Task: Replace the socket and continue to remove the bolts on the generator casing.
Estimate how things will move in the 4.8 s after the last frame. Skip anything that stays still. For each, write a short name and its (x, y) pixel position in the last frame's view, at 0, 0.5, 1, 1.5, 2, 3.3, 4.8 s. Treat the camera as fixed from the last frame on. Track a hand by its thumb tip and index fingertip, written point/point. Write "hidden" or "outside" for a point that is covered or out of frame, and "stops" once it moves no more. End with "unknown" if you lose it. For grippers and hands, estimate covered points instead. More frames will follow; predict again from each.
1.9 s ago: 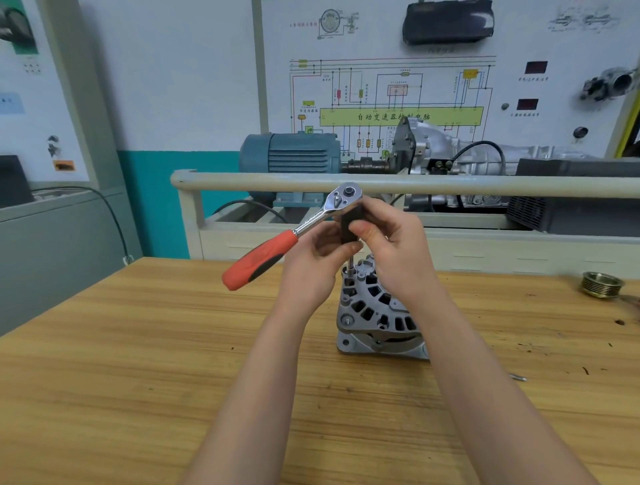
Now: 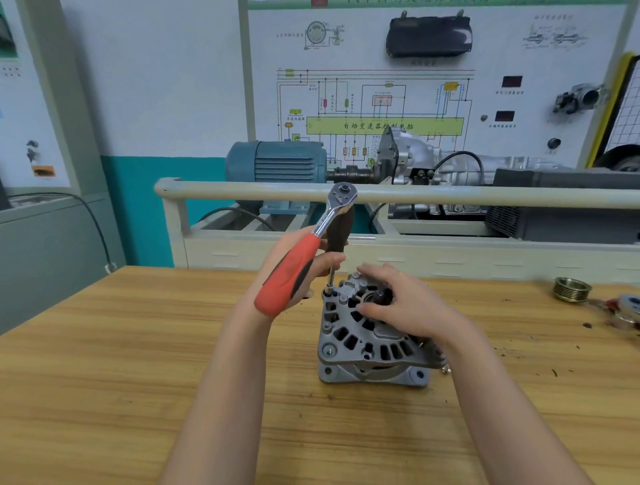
red-handled ratchet wrench with socket driver: (324, 224) (368, 210) (386, 212) (375, 218) (381, 211) (371, 215) (355, 222)
left hand: (351, 254)/(343, 241) (347, 253)/(325, 245) (367, 223)/(354, 248) (353, 221)/(347, 242) (364, 213)/(353, 237) (364, 235)/(348, 253) (348, 214)/(338, 232)
right hand: (351, 303)/(354, 256) (422, 187)/(399, 218) (455, 166)/(458, 206) (449, 195)/(466, 240) (457, 177)/(466, 228) (439, 174)/(459, 223) (367, 251)/(363, 228)

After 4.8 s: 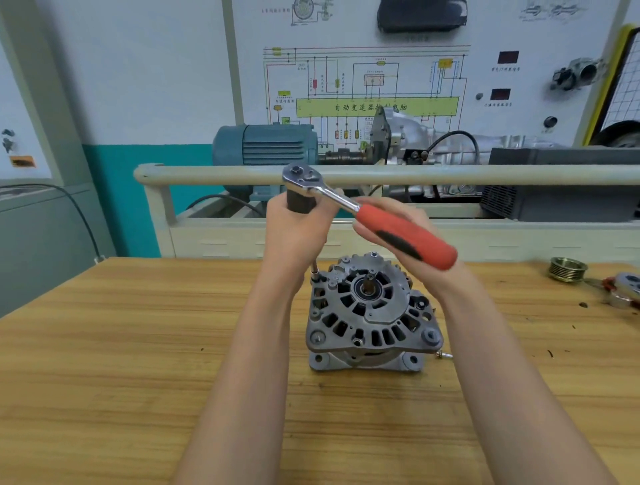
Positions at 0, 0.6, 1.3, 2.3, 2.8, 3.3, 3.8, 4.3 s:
red-handled ratchet wrench with socket driver: (342, 201) (368, 203) (370, 177) (379, 182) (387, 180) (391, 178) (357, 182) (377, 176)
silver alternator (generator): (368, 314) (368, 320) (374, 325) (374, 325) (370, 327) (374, 343) stops
left hand: (334, 193)/(324, 212) (360, 187)/(345, 216) (354, 194)/(337, 216) (370, 213)/(346, 229) (366, 205)/(345, 221) (369, 206)/(348, 220) (340, 193)/(319, 217) (362, 203)/(336, 230)
right hand: (356, 232)/(351, 208) (338, 268)/(338, 259) (459, 146)/(408, 161) (438, 125)/(423, 159) (338, 268)/(329, 266) (328, 283)/(321, 251) (507, 136)/(518, 222) (477, 124)/(489, 179)

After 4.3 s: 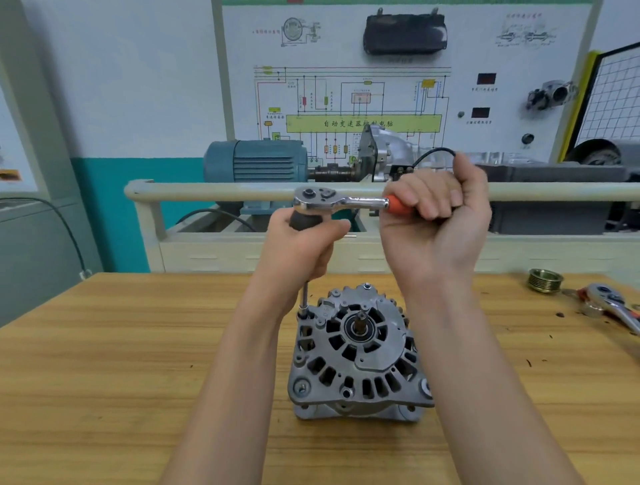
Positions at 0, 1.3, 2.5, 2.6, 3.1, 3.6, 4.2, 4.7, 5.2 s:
red-handled ratchet wrench with socket driver: (358, 202) (358, 215) (322, 218) (321, 219) (343, 214) (327, 223) (288, 223) (329, 213) (357, 220)
left hand: (346, 226)/(320, 252) (350, 248)/(329, 266) (316, 215)/(303, 239) (320, 217)/(305, 240) (337, 218)/(328, 243) (341, 242)/(306, 264) (313, 230)/(291, 248) (315, 215)/(304, 242) (358, 252)/(322, 267)
right hand: (446, 155)/(457, 206) (433, 167)/(454, 223) (397, 204)/(407, 259) (396, 196)/(405, 257) (425, 173)/(438, 235) (406, 168)/(423, 227) (349, 211)/(362, 277) (411, 179)/(413, 245) (436, 162)/(454, 225)

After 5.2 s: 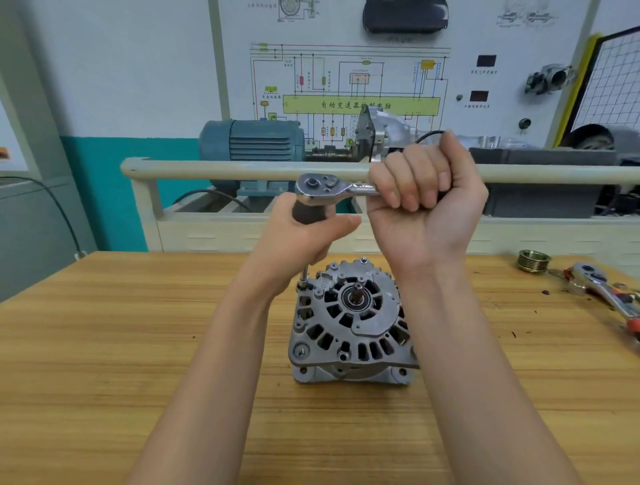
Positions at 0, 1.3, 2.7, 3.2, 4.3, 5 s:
red-handled ratchet wrench with socket driver: (356, 189) (348, 185) (350, 189) (316, 180) (342, 175) (349, 176)
left hand: (356, 222)/(322, 235) (349, 214)/(323, 236) (358, 224)/(325, 241) (316, 194)/(300, 208) (334, 191)/(312, 213) (339, 191)/(318, 210)
right hand: (433, 133)/(448, 191) (420, 121)/(440, 180) (414, 126)/(437, 180) (400, 134)/(399, 206) (417, 127)/(429, 185) (427, 131)/(436, 189)

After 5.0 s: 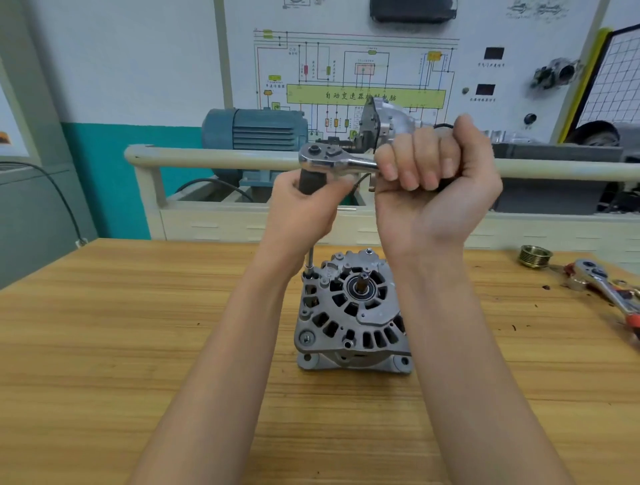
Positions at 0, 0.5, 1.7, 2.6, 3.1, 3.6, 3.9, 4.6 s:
red-handled ratchet wrench with socket driver: (360, 164) (353, 168) (335, 167) (358, 170) (345, 168) (325, 165) (363, 172) (368, 172)
left hand: (349, 180)/(328, 199) (355, 204)/(322, 226) (341, 191)/(316, 212) (352, 191)/(323, 211) (347, 199)/(320, 215) (325, 185)/(309, 198) (358, 200)/(329, 219) (360, 200)/(332, 219)
right hand: (441, 120)/(449, 178) (429, 112)/(450, 170) (423, 111)/(432, 178) (434, 122)/(449, 178) (425, 116)/(442, 172) (414, 117)/(409, 188) (438, 118)/(457, 174) (447, 126)/(464, 181)

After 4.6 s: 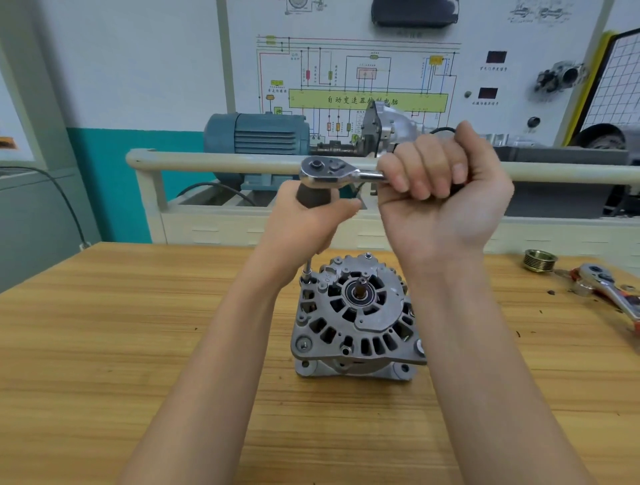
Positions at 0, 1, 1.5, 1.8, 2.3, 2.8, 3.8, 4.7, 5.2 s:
red-handled ratchet wrench with socket driver: (364, 175) (318, 171) (334, 172) (329, 174) (332, 174) (364, 177) (364, 184) (369, 186) (345, 179)
left hand: (357, 204)/(328, 223) (329, 196)/(311, 208) (332, 186)/(317, 201) (339, 206)/(313, 220) (326, 188)/(312, 201) (350, 197)/(329, 215) (364, 217)/(332, 228) (373, 225)/(334, 234) (353, 211)/(324, 229)
right hand: (445, 128)/(462, 184) (409, 131)/(406, 192) (429, 132)/(427, 198) (417, 113)/(429, 185) (430, 130)/(424, 207) (450, 133)/(466, 186) (448, 131)/(466, 186) (435, 119)/(463, 173) (430, 116)/(450, 178)

